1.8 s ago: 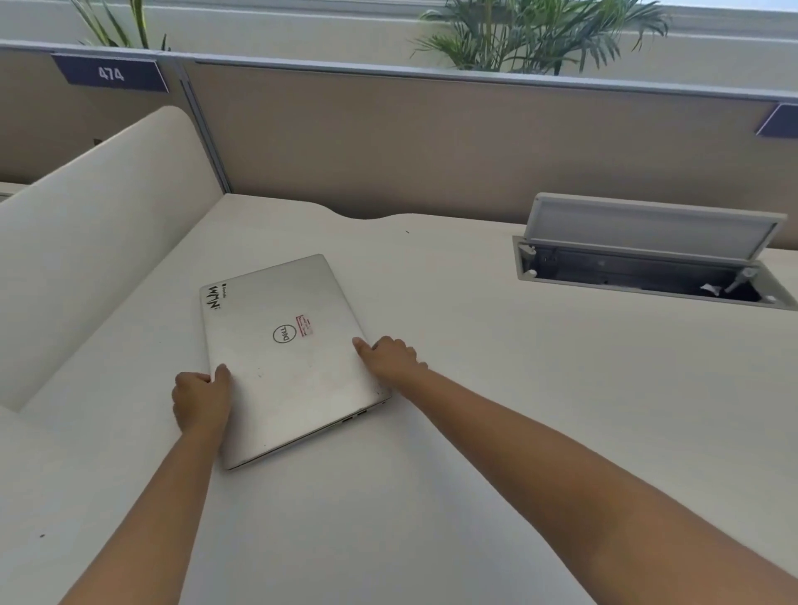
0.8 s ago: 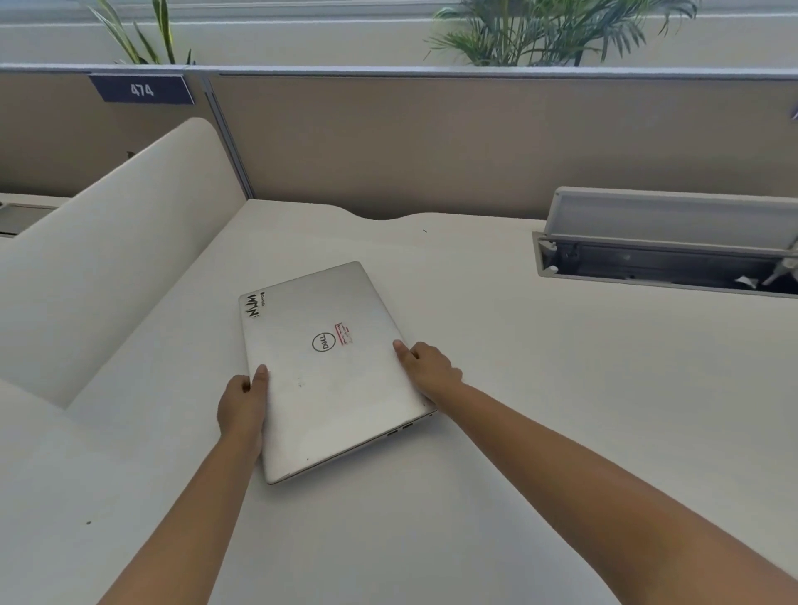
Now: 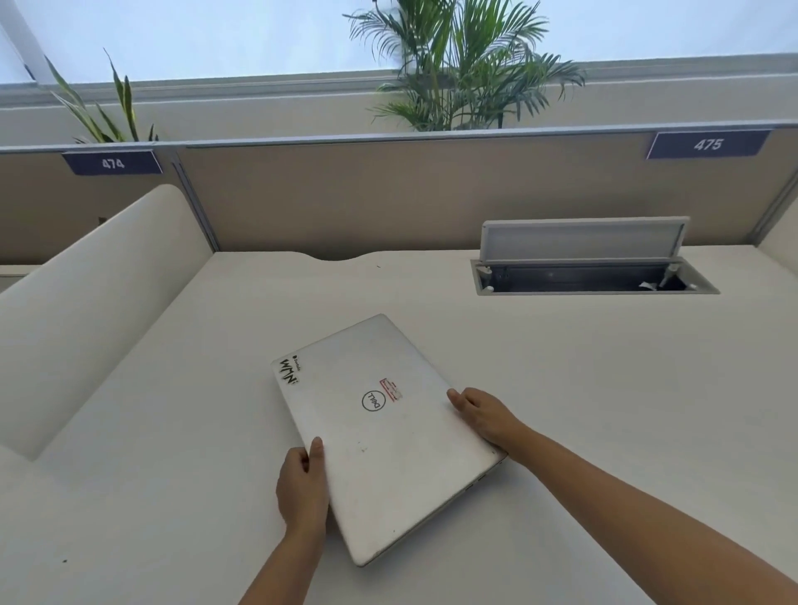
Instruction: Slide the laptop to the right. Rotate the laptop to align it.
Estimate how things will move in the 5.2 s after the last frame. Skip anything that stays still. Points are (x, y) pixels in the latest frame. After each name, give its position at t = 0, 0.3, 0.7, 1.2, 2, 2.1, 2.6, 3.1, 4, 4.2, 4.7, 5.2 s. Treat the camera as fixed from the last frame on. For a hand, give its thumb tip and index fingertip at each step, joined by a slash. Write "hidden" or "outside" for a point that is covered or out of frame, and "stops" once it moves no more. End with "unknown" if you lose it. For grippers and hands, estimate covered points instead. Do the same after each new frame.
silver Dell laptop: (380, 418) (399, 430) (402, 433) (403, 434) (405, 439) (405, 439) (405, 437) (407, 438) (407, 437) (408, 436) (409, 436) (427, 425)
left hand: (314, 439)/(317, 469) (341, 457)/(337, 490) (343, 462)/(337, 491) (339, 470)/(339, 492) (354, 487)/(344, 507) (355, 485)/(344, 507) (340, 464)/(320, 446) (343, 385)/(327, 356) (354, 378)/(327, 363) (353, 377)/(327, 362) (337, 361)/(319, 379) (345, 369)/(317, 398)
right hand: (447, 389)/(470, 410) (467, 398)/(489, 418) (468, 400)/(490, 419) (469, 401)/(490, 420) (474, 402)/(499, 424) (474, 402)/(499, 424) (515, 435)/(524, 432) (496, 492)/(489, 469) (489, 493)/(485, 491) (488, 487)/(483, 487) (493, 487)/(487, 485) (531, 441)/(513, 439)

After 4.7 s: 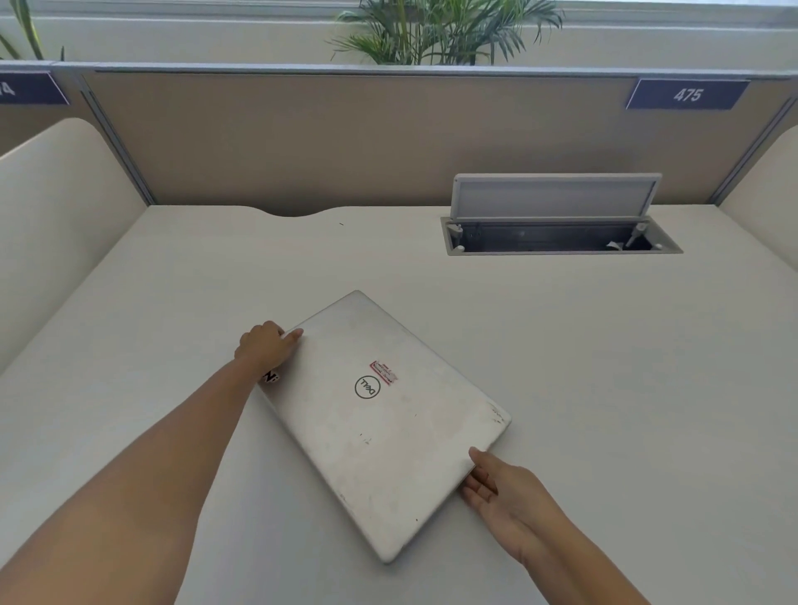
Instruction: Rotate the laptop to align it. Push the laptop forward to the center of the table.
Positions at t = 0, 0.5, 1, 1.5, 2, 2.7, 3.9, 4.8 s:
silver Dell laptop: (377, 407) (395, 394) (406, 385) stops
left hand: (297, 329)/(278, 348) (305, 338)/(276, 369) (308, 371)/(284, 401) (309, 378)/(286, 404) (311, 379)/(288, 404) (311, 381)/(287, 404) (306, 380)/(283, 408) (307, 380)/(283, 410)
right hand: (464, 456)/(458, 455) (502, 406)/(483, 405) (516, 361)/(503, 365) (511, 342)/(499, 347) (510, 340)/(506, 362) (509, 339)/(503, 354) (509, 345)/(503, 355) (502, 342)/(500, 346)

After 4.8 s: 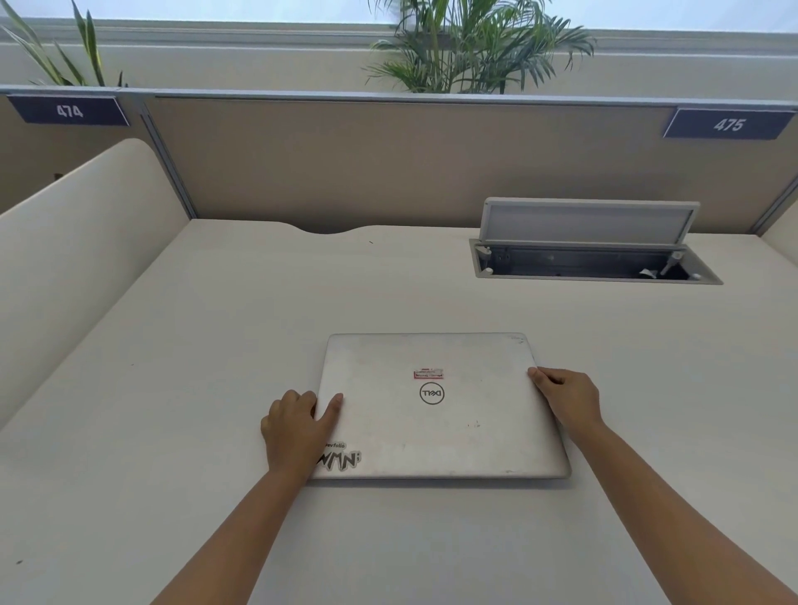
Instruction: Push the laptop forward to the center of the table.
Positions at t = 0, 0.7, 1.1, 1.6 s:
right hand: (532, 369)/(529, 372) (530, 368)/(532, 372) (528, 366)/(530, 372) (535, 378)/(533, 388)

